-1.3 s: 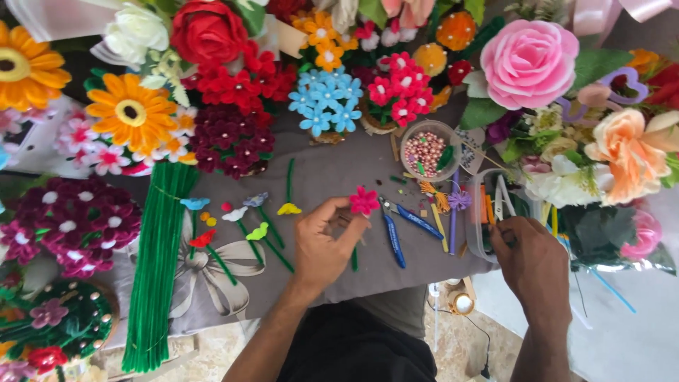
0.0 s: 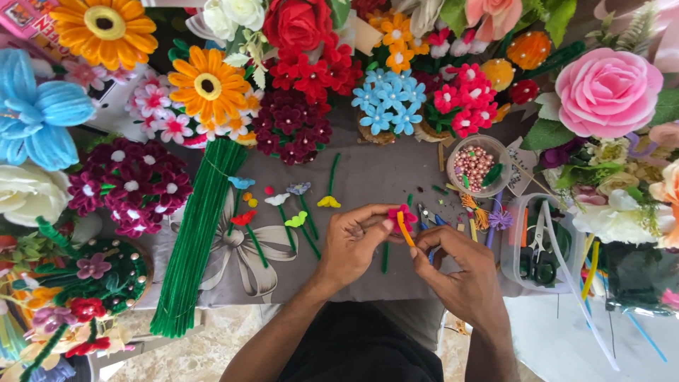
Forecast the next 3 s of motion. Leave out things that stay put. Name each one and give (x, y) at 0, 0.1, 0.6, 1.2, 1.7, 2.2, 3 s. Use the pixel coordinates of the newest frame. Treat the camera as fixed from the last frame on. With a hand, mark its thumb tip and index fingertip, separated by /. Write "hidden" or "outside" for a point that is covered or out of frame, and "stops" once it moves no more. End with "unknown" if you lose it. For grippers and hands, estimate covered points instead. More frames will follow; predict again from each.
small pink pipe-cleaner flower: (401, 219) (401, 219) (389, 217) (384, 209) stops
short orange pipe-cleaner piece: (405, 230) (406, 236) (395, 235) (388, 219) (392, 226) (392, 225) (445, 217)
left hand: (392, 223)/(405, 211) (399, 224)/(407, 211) (388, 221)/(392, 206) (379, 213)/(385, 197) (388, 218)/(387, 195) (386, 216)/(388, 197) (386, 210)/(389, 199)
right hand: (413, 251)/(417, 257) (413, 251)/(417, 258) (400, 249)/(403, 255) (395, 236)/(398, 243) (398, 238)/(401, 243) (399, 238)/(402, 244) (447, 237)/(456, 237)

